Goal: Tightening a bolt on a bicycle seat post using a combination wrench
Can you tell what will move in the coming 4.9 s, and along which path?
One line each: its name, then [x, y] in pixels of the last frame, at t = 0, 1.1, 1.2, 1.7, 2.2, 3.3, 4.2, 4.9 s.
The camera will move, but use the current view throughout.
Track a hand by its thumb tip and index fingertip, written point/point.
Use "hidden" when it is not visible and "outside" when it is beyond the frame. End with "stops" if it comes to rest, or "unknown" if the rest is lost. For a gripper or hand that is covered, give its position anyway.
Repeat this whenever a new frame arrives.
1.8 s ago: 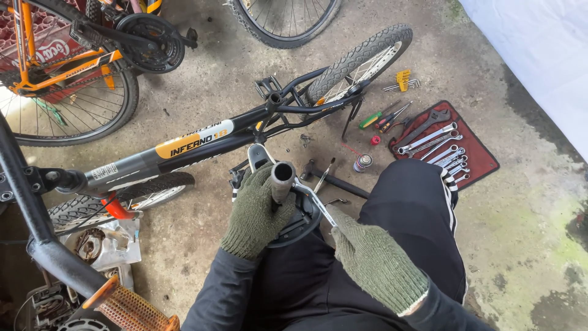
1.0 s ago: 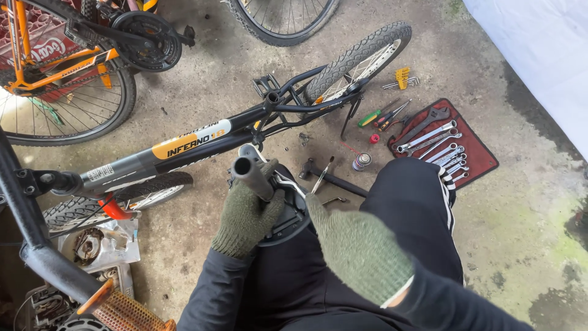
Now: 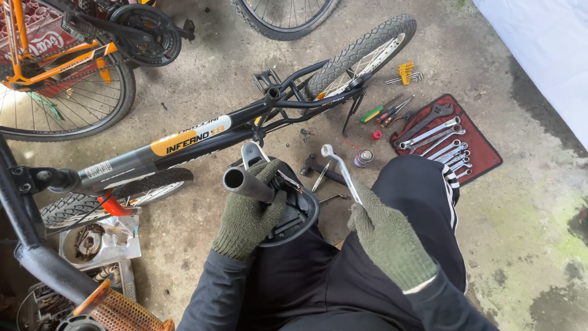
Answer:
silver ring wrench: [350, 184] [313, 185] [306, 185] [312, 213] [316, 211] [325, 189] [311, 189] [318, 188]
left hand: [284, 200]/[278, 165] [291, 193]/[285, 167] [286, 196]/[281, 167] [285, 199]/[277, 163] [287, 201]/[281, 165] [294, 198]/[290, 166] stops
right hand: [356, 215]/[352, 183] [346, 207]/[326, 186] [346, 221]/[327, 194] [316, 236]/[312, 200] [326, 237]/[316, 208] [361, 206]/[343, 196] [348, 227]/[328, 204] [351, 213]/[338, 191]

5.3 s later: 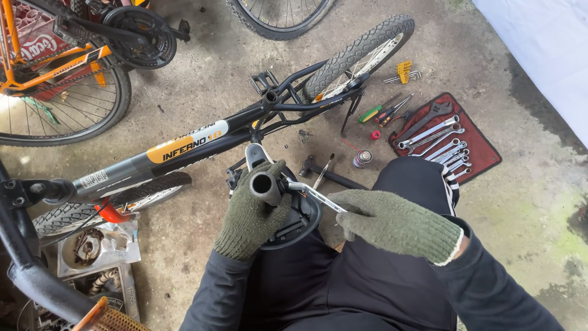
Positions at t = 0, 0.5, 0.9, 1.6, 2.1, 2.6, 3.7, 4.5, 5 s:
silver ring wrench: [328, 202] [321, 214] [319, 215] [322, 212] [325, 211] [321, 213] [317, 187] [296, 139] [298, 142]
left hand: [287, 202]/[282, 164] [284, 206]/[279, 167] [283, 206]/[279, 174] [281, 207]/[281, 163] [283, 210]/[282, 168] [282, 206]/[280, 165] [285, 200]/[279, 167] [306, 202]/[293, 166] [296, 203]/[290, 170]
right hand: [346, 218]/[331, 214] [335, 242]/[318, 216] [329, 243]/[318, 216] [337, 237]/[325, 214] [342, 231]/[325, 209] [333, 236]/[321, 209] [302, 234]/[314, 199] [272, 190]/[279, 179] [267, 196]/[275, 183]

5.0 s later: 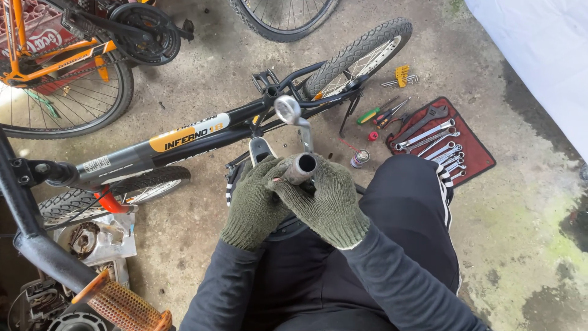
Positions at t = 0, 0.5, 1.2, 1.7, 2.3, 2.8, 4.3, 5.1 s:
silver ring wrench: [304, 134] [324, 194] [326, 208] [328, 199] [322, 207] [313, 211] [311, 211] [319, 221]
left hand: [299, 197]/[294, 164] [285, 197]/[272, 167] [292, 198]/[283, 171] [297, 185]/[276, 163] [286, 195]/[277, 174] [276, 158]/[277, 150] [252, 137]/[260, 140] [253, 157]/[261, 167]
right hand: [273, 186]/[281, 173] [334, 226]/[322, 201] [345, 243]/[330, 227] [345, 220]/[325, 207] [332, 230]/[316, 202] [322, 233]/[310, 205] [325, 239]/[317, 209] [332, 247]/[323, 217]

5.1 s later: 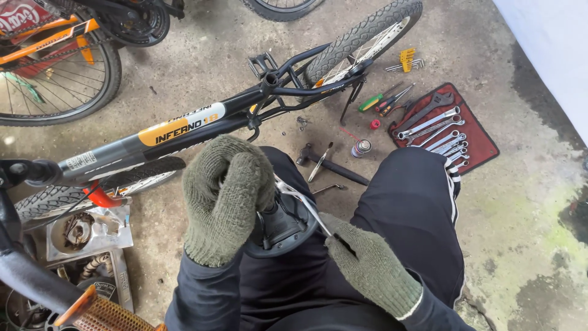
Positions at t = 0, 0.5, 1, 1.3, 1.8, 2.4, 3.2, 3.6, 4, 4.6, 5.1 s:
black bicycle saddle with seat post: [271, 209] [288, 226] [278, 222] [276, 223] [275, 222] [277, 222] [268, 213] [267, 217] [265, 215] [266, 214] [264, 210]
silver ring wrench: [319, 219] [331, 222] [338, 218] [335, 157] [312, 137] [303, 144] [355, 230] [334, 145] [294, 113] [286, 110] [326, 185]
left hand: [250, 159]/[260, 169] [294, 174]/[299, 178] [282, 158]/[289, 162] [280, 156]/[287, 159] [279, 157]/[287, 160] [279, 152]/[286, 157] [243, 124]/[256, 149] [270, 140]/[276, 148] [269, 143]/[274, 146] [266, 147]/[269, 147] [255, 132]/[260, 138]
right hand: [332, 245]/[323, 214] [349, 259]/[329, 220] [368, 257]/[337, 223] [316, 177]/[317, 160] [286, 169]/[290, 154] [289, 180]/[287, 168] [320, 198]/[332, 199] [294, 137]/[301, 162] [266, 118]/[278, 126] [269, 132]/[266, 123] [280, 171]/[274, 163]

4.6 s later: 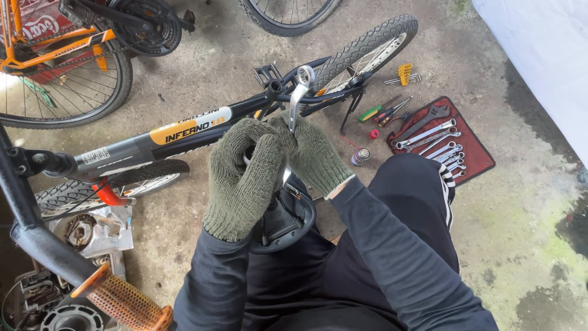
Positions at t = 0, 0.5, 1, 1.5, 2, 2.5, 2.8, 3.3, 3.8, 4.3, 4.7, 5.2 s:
silver ring wrench: [293, 116] [330, 184] [342, 243] [345, 229] [344, 229] [358, 209] [349, 161] [321, 126] [300, 117] [314, 151] [344, 240] [345, 257]
left hand: [276, 145]/[278, 145] [267, 130]/[271, 137] [236, 92]/[248, 116] [224, 74]/[238, 100] [219, 67]/[233, 87] [224, 66]/[231, 78] [227, 67]/[234, 78] [224, 70]/[230, 80] [224, 72]/[227, 83] [229, 70]/[232, 86] [234, 71]/[238, 84] [222, 97]/[225, 110]
right hand: [277, 135]/[274, 128] [287, 169]/[282, 162] [310, 228]/[299, 210] [319, 207]/[313, 199] [318, 206]/[312, 199] [322, 184]/[316, 174] [313, 149]/[303, 145] [294, 125]/[296, 133] [283, 125]/[288, 131] [293, 164]/[288, 157] [314, 219]/[309, 208] [314, 239]/[304, 230]

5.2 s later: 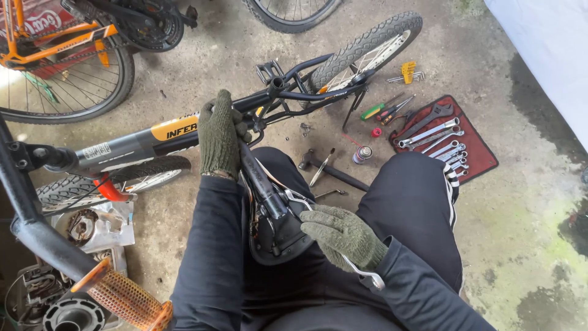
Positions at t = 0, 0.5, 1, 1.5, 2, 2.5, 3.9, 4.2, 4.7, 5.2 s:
black bicycle saddle with seat post: [273, 204] [271, 205] [280, 206] [285, 205] [287, 207] [285, 212] [292, 202] [288, 199] [286, 200] [294, 201]
silver ring wrench: [342, 255] [348, 251] [350, 244] [350, 241] [357, 239] [362, 232] [371, 219] [359, 209] [352, 221] [363, 226]
left hand: [220, 90]/[224, 104] [219, 95]/[222, 103] [248, 115]/[230, 111] [301, 176]/[256, 137] [299, 203]/[298, 173] [289, 216]/[301, 198] [307, 202]/[297, 169] [305, 198]/[297, 163] [290, 197]/[284, 163] [304, 210]/[303, 173]
right hand: [311, 236]/[301, 227] [319, 236]/[313, 224] [323, 221]/[318, 213] [323, 216]/[317, 210] [329, 212]/[320, 206] [328, 211]/[323, 206] [324, 207]/[328, 205] [316, 208]/[316, 198] [309, 207]/[311, 202] [321, 204]/[327, 201]

